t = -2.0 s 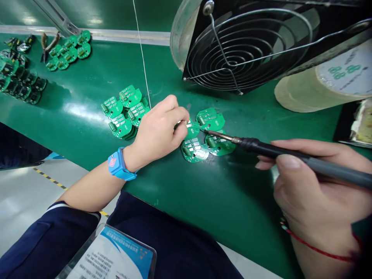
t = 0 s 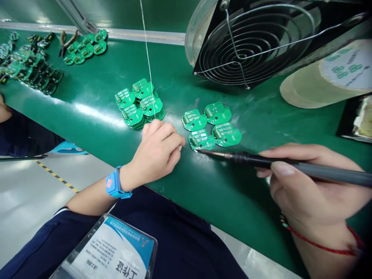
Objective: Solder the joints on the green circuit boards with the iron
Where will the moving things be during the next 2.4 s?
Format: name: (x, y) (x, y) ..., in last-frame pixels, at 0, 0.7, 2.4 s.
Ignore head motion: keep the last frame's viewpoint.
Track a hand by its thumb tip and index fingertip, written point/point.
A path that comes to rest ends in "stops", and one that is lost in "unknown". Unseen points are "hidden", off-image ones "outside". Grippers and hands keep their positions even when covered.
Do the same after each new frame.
black and gray soldering iron: (288, 165) (278, 165) (333, 158)
thin silver solder wire: (150, 74) (160, 78) (197, 71)
left hand: (177, 143)/(181, 147) (186, 144)/(187, 148) (212, 136)/(210, 142)
right hand: (265, 160)/(263, 153) (263, 160)/(258, 151) (320, 149)/(312, 143)

